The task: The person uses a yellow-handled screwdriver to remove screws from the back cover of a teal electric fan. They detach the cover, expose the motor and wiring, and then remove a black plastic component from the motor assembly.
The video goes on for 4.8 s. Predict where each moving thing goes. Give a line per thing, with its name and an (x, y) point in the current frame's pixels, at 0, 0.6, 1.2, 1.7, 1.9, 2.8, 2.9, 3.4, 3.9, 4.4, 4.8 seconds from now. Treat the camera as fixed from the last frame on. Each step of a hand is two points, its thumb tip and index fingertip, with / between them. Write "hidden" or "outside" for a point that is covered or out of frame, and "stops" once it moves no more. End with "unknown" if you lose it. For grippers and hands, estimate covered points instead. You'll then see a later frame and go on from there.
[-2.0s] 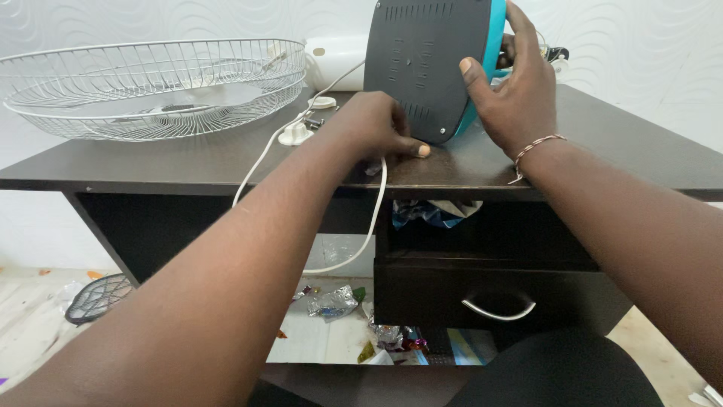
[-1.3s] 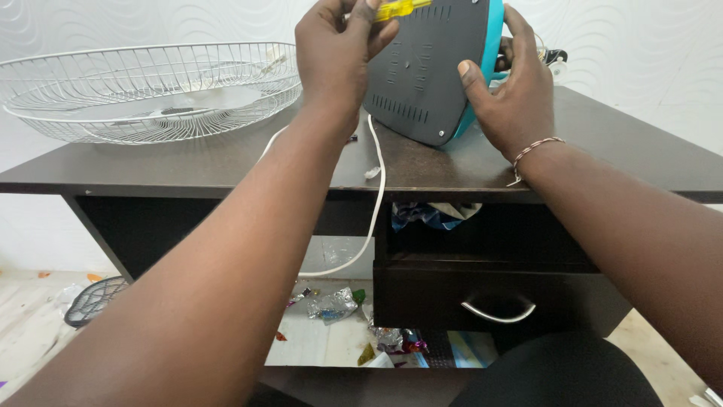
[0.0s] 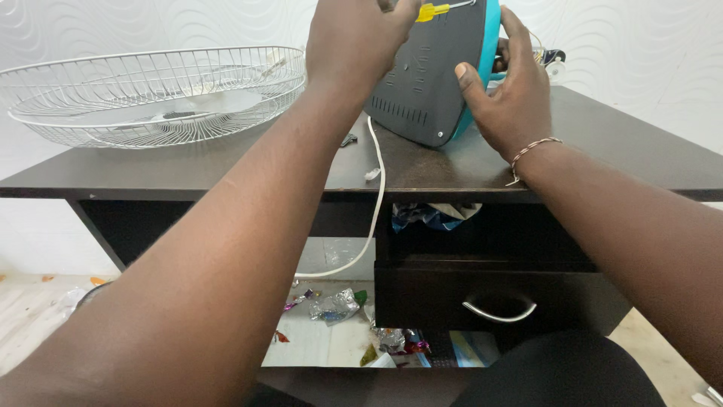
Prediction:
yellow-handled screwdriver: (430, 11) (438, 11) (445, 31) (436, 12) (461, 7) (450, 0) outside outside outside stops
left hand: (412, 4)/(394, 42) (439, 12)/(421, 40) (443, 41)/(435, 30) (466, 12)/(449, 21) (497, 7)/(457, 4) (465, 1)/(453, 8) outside/(456, 1) outside/(450, 19) outside/(448, 9) outside (463, 6)/(451, 10)
right hand: (460, 72)/(500, 14) (472, 57)/(503, 24) (466, 51)/(504, 18) (466, 56)/(518, 7) (465, 60)/(511, 12) (459, 72)/(498, 14) (459, 75)/(497, 17) (451, 79)/(495, 17) (453, 78)/(499, 8) stops

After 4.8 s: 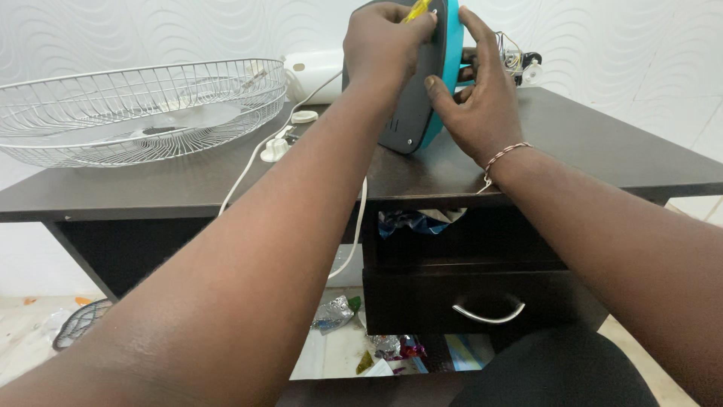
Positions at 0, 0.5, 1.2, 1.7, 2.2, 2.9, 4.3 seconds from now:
teal fan with dark gray base cover: (409, 71) (406, 75) (399, 80) (394, 81) stops
yellow-handled screwdriver: (419, 10) (421, 16) (405, 31) (403, 41) (403, 46) (404, 46) (404, 19)
left hand: (431, 16)/(420, 20) (432, 17)/(427, 13) (398, 39)/(406, 46) (395, 48)/(397, 55) (393, 52)/(403, 64) (391, 48)/(404, 65) (411, 30)/(388, 21)
right hand: (429, 88)/(463, 14) (428, 88)/(462, 15) (429, 85)/(457, 24) (428, 86)/(458, 23) (427, 86)/(455, 26) (429, 87)/(459, 18) (435, 85)/(464, 21)

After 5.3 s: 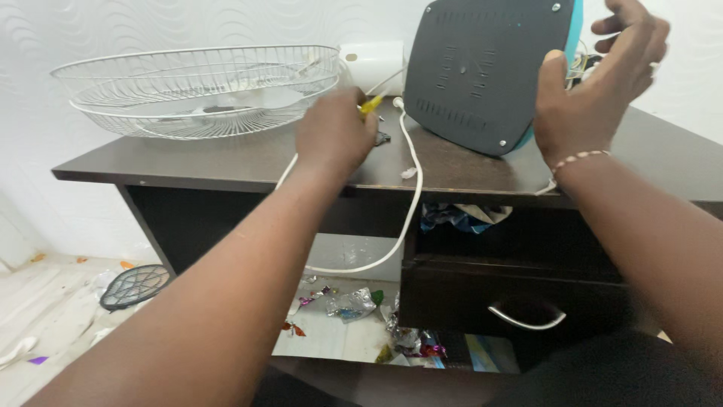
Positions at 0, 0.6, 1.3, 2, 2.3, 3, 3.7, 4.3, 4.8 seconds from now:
teal fan with dark gray base cover: (486, 68) (509, 72) (509, 72) (509, 72) (509, 72) (509, 72) (549, 68) (570, 81) (587, 85)
yellow-handled screwdriver: (371, 105) (371, 123) (372, 142) (372, 142) hidden hidden hidden hidden hidden
small silver screw: hidden hidden hidden hidden hidden (463, 101) (511, 80) (461, 121) (483, 124)
left hand: (371, 117)/(362, 103) (385, 121)/(369, 122) (379, 112)/(393, 108) (409, 65)/(406, 68) (440, 76)/(440, 78) (459, 92)/(465, 93) (431, 117)/(443, 97) (457, 122)/(459, 103) (474, 123)/(482, 96)
right hand: (563, 80)/(599, 21) (451, 135)/(445, 132) (454, 128)/(448, 126) (477, 102)/(474, 102) (503, 85)/(501, 91) (466, 106)/(471, 98) (515, 83)/(509, 79) (467, 122)/(466, 120) (485, 122)/(484, 121)

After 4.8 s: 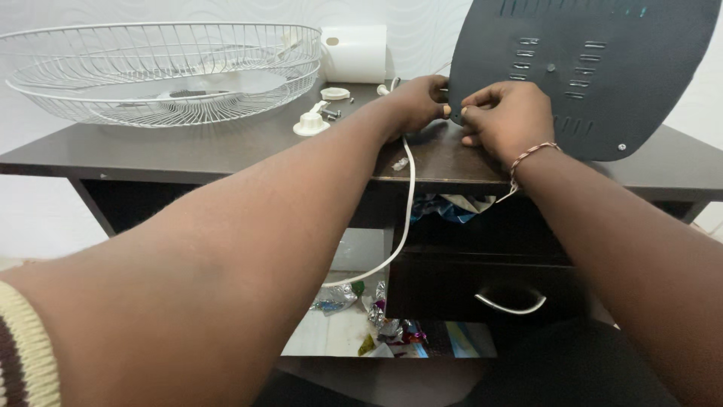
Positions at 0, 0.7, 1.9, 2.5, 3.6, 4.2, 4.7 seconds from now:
teal fan with dark gray base cover: (567, 70) (573, 68) (579, 64) (583, 59) (567, 57) (562, 60) (547, 73)
left hand: (450, 111)/(457, 83) (453, 106)/(460, 86) (454, 107)/(459, 86) (454, 96)/(459, 73) (441, 104)/(446, 85) (428, 101)/(434, 91) (339, 94)/(339, 87)
right hand: (463, 109)/(461, 108) (461, 111)/(467, 115) (465, 113)/(474, 112) (471, 118)/(471, 126) (485, 34)/(538, 9) (479, 28)/(524, 19) (479, 36)/(520, 45)

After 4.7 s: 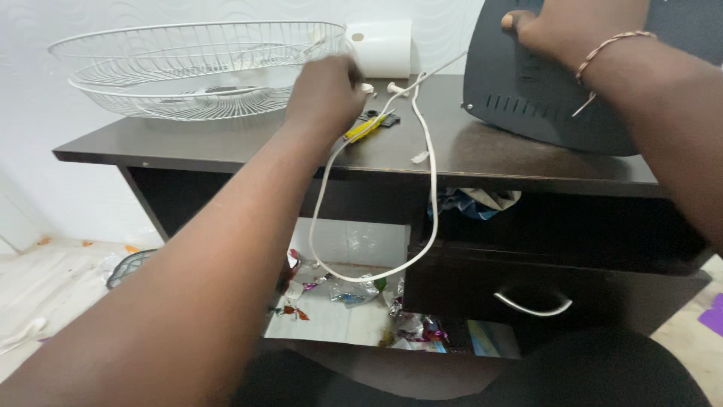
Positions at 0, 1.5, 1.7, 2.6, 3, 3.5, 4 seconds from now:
yellow-handled screwdriver: (366, 128) (428, 83) (438, 106) (440, 112) (442, 112) (438, 112) (446, 106)
left hand: (365, 85)/(365, 78) (420, 84)/(420, 74) (430, 109)/(426, 109) (434, 117)/(430, 118) (436, 119)/(432, 118) (434, 119)/(428, 119) (445, 105)/(437, 105)
right hand: (514, 24)/(558, 34) (508, 22)/(557, 36) (507, 22)/(555, 37) (508, 21)/(553, 32) (510, 21)/(559, 29) (506, 22)/(554, 21) (504, 21)/(557, 19)

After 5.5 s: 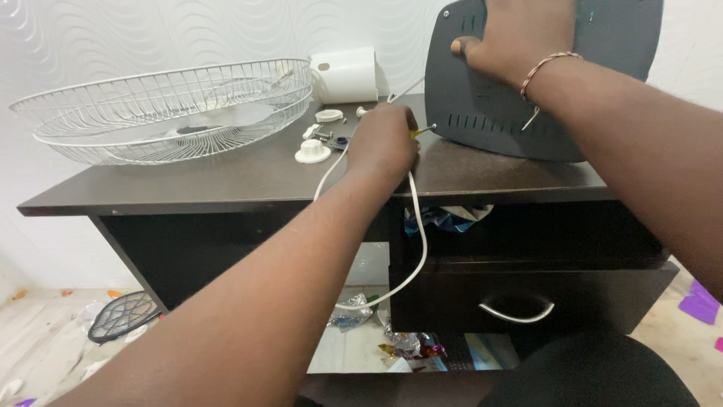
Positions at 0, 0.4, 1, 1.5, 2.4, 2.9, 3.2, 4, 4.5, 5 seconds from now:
teal fan with dark gray base cover: (533, 74) (531, 75) (531, 74) (532, 72) (529, 72) (535, 70) (532, 71) (528, 74) (538, 72) (608, 71)
yellow-handled screwdriver: (413, 133) (424, 131) (424, 130) (424, 129) (407, 105) (400, 106) (401, 107) (414, 68) (418, 67) (494, 68)
small silver screw: (434, 125) (433, 128) (432, 127) (433, 126) (431, 127) (431, 127) (431, 127) (432, 130) (445, 139) (536, 152)
left hand: (420, 143)/(411, 131) (418, 133)/(404, 142) (418, 135)/(406, 145) (411, 131)/(409, 135) (410, 109)/(396, 108) (404, 108)/(394, 107) (407, 102)/(398, 104) (432, 57)/(419, 43) (442, 60)/(440, 69) (528, 70)/(509, 83)
right hand: (455, 47)/(496, 25) (454, 45)/(490, 9) (454, 46)/(488, 6) (453, 43)/(489, 5) (455, 45)/outside (460, 45)/outside (473, 46)/outside (603, 90)/(652, 63) (623, 88)/(652, 70) (686, 82)/(701, 71)

